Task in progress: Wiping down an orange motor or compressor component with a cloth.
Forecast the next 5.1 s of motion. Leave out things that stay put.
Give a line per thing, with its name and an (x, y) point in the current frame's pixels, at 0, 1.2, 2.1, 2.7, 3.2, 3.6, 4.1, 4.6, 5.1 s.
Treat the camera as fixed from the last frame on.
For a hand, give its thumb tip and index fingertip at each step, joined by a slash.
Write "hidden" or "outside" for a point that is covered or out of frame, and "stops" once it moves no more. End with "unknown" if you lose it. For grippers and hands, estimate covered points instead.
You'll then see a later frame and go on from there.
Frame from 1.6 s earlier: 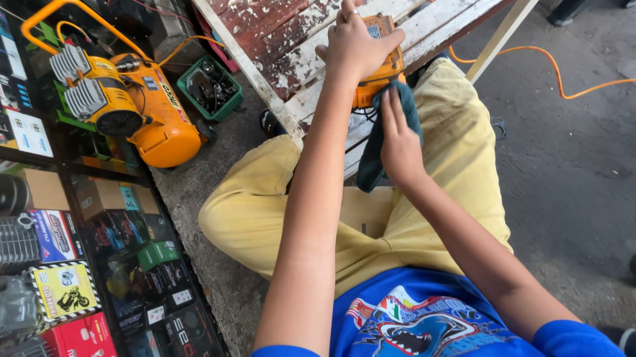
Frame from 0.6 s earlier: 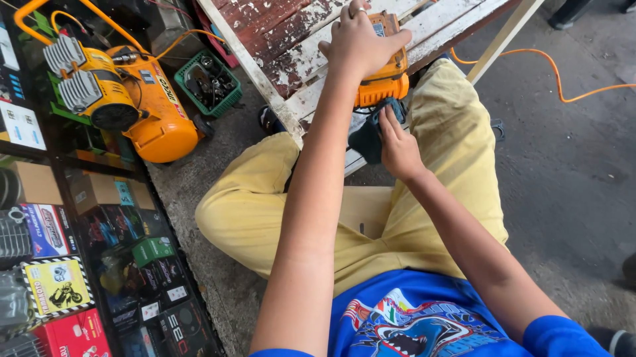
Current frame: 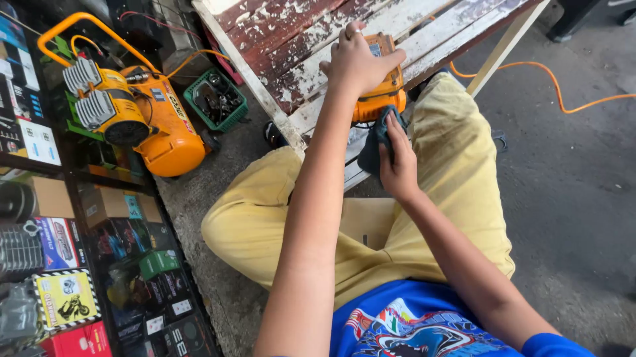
dark teal cloth: (376, 144) (376, 143) (372, 148) (375, 151) (373, 159) (369, 159) (370, 159) (369, 154) (365, 156)
left hand: (403, 52)/(361, 27) (403, 51)/(361, 27) (405, 50)/(358, 23) (405, 49)/(354, 25) (406, 47)/(359, 28) (406, 46)/(361, 21) (405, 43)/(372, 20) stops
right hand: (385, 144)/(387, 120) (393, 109)/(401, 118) (391, 118)/(395, 120) (389, 113)/(394, 120) (389, 111)/(397, 125) (387, 110)/(395, 126) (382, 108)/(391, 123) (380, 107)/(386, 119) (375, 113)/(384, 125)

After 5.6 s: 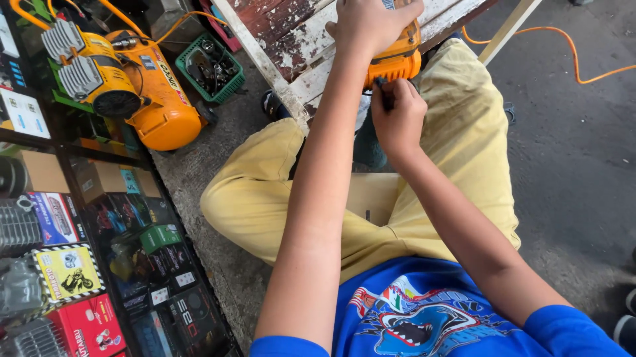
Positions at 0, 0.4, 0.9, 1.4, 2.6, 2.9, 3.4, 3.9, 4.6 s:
dark teal cloth: (369, 137) (366, 134) (367, 130) (369, 128) (367, 136) (367, 124) (384, 124) (376, 113) (389, 112)
right hand: (381, 87)/(389, 99) (375, 88)/(385, 99) (380, 75)/(388, 91) (373, 87)/(383, 103) (381, 99)/(390, 113) (378, 91)/(385, 102) (411, 87)/(409, 78) (392, 75)/(391, 68) (428, 71)/(430, 78)

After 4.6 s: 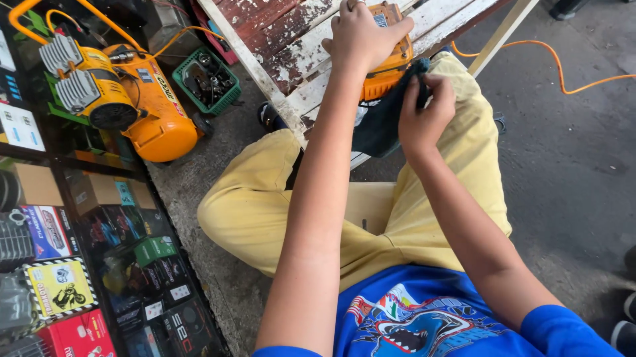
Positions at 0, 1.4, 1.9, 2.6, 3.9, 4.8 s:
dark teal cloth: (384, 119) (366, 165) (384, 102) (335, 101) (447, 28) (466, 77)
left hand: (408, 22)/outside (406, 24)/(355, 4) (398, 14)/(366, 7) (405, 17)/(361, 9) outside (419, 40)/(389, 10)
right hand: (419, 80)/(422, 86) (375, 131)/(379, 130) (375, 83)/(382, 93) (364, 103)/(365, 109) outside (493, 14)/(489, 19)

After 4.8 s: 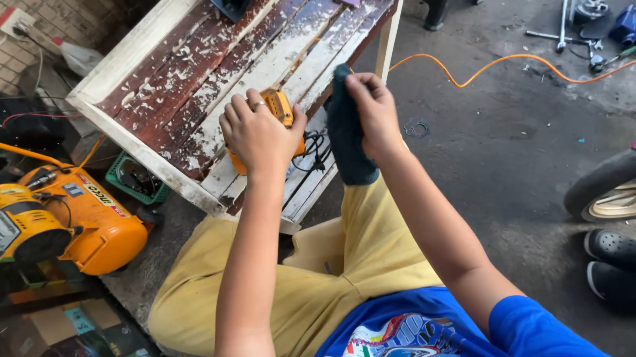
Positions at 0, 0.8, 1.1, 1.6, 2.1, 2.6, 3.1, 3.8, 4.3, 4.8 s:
dark teal cloth: (347, 131) (319, 184) (317, 185) (314, 197) (306, 167) (314, 196) (292, 171) (301, 186) (296, 185) (293, 185)
orange battery charger unit: (270, 129) (273, 140) (268, 138) (264, 139) (267, 146) (262, 129) (263, 128) (265, 126) (262, 125) (259, 125)
left hand: (296, 112)/(256, 99) (299, 141)/(264, 110) (292, 124)/(260, 103) (285, 121)/(250, 107) (290, 141)/(265, 107) (281, 106)/(242, 95) (288, 108)/(239, 90) (285, 105)/(242, 93) (281, 102)/(242, 97) (278, 103)/(243, 103)
right hand: (343, 79)/(344, 81) (294, 114)/(299, 116) (303, 140)/(310, 144) (297, 175)/(305, 180) (295, 118)/(304, 128) (342, 136)/(345, 140) (285, 157)/(295, 165) (306, 153)/(317, 159) (293, 150)/(305, 151) (294, 153)/(299, 155)

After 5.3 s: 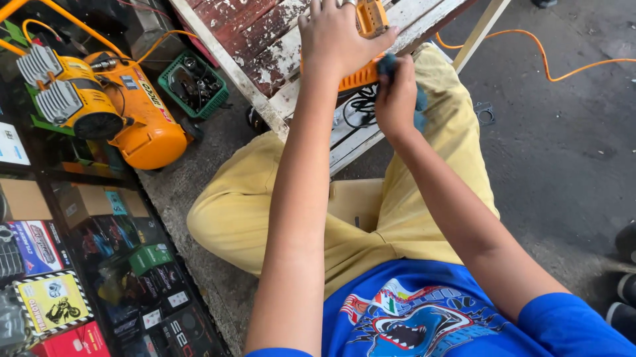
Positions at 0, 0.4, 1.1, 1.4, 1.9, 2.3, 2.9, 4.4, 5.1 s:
dark teal cloth: (405, 89) (374, 130) (373, 109) (371, 108) (374, 115) (379, 117) (378, 120) (373, 119) (372, 103)
orange battery charger unit: (362, 45) (358, 46) (355, 52) stops
left hand: (398, 30)/(351, 15) (397, 25)/(354, 18) (392, 31)/(345, 11) (390, 28)/(343, 7) (392, 39)/outside (393, 38)/outside (392, 38)/outside (391, 42)/(350, 2) (391, 41)/(350, 4)
right hand: (391, 77)/(392, 73) (366, 69)/(365, 70) (381, 81)/(389, 76) (374, 87)/(380, 86) (377, 90)/(388, 83) (364, 97)/(387, 41) (352, 108)/(372, 33) (384, 106)/(383, 100) (379, 81)/(384, 74)

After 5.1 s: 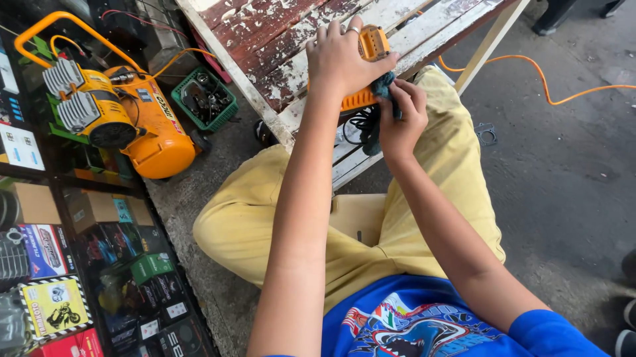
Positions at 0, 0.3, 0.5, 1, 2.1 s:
dark teal cloth: (378, 114) (381, 128) (391, 126) (376, 119) (372, 120)
right hand: (384, 93)/(390, 87) (389, 104)/(399, 96) (420, 92)/(428, 101) (388, 100)/(389, 91) (396, 111)/(379, 88)

